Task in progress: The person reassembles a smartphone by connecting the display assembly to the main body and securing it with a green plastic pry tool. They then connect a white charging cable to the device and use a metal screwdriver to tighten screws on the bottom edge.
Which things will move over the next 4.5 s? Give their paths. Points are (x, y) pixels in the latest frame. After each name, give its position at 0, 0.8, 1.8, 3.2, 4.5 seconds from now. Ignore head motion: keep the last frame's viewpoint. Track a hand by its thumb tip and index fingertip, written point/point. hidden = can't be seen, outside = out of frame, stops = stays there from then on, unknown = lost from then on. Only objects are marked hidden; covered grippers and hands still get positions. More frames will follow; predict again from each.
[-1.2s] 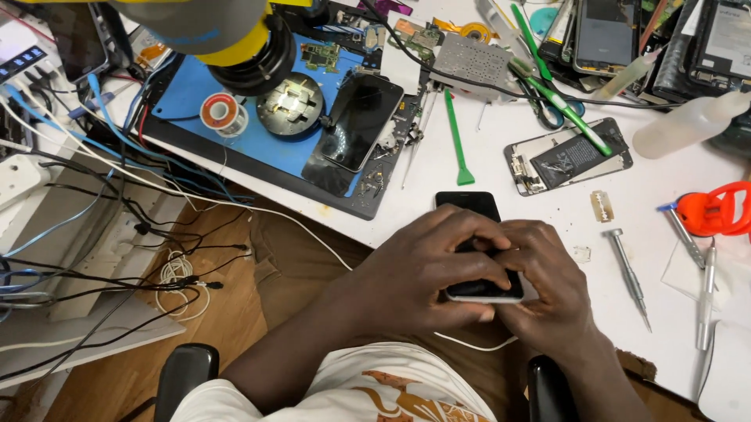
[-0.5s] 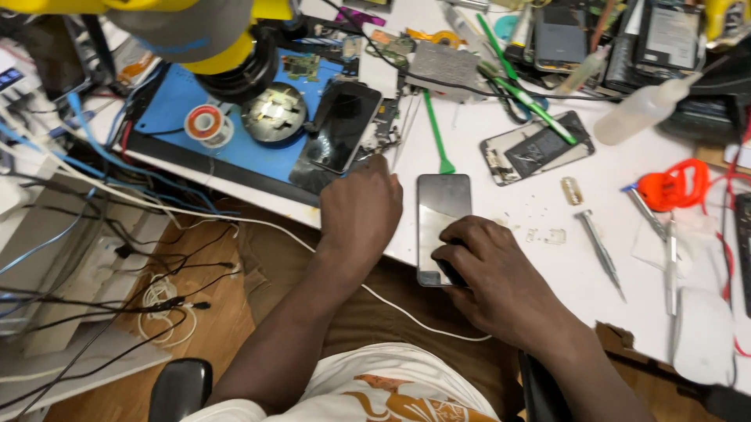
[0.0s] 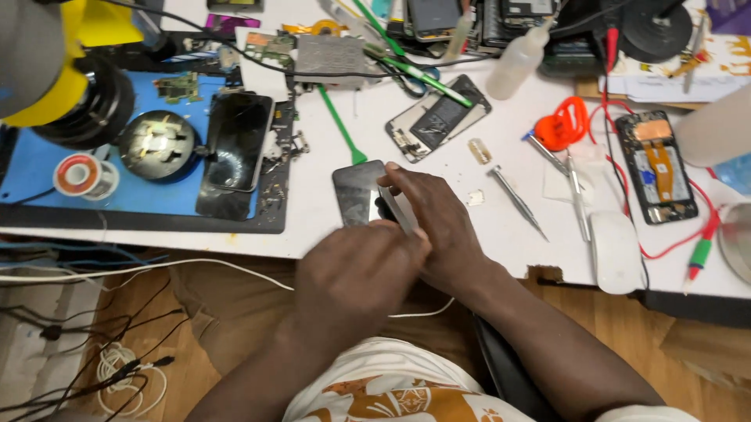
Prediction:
black-screen smartphone with silver edge: (361, 199) (378, 223) (353, 202) (362, 202) (374, 190)
curved metal tweezers: (398, 212) (462, 174) (461, 194) (443, 198) (452, 237)
left hand: (418, 241)/(413, 248) (369, 276)/(406, 255) (378, 205)/(383, 181) (382, 197)/(389, 176) (379, 176)/(392, 161)
right hand: (377, 221)/(385, 177) (429, 176)/(453, 157) (411, 210)/(440, 192) (388, 206)/(411, 201) (399, 214)/(418, 216)

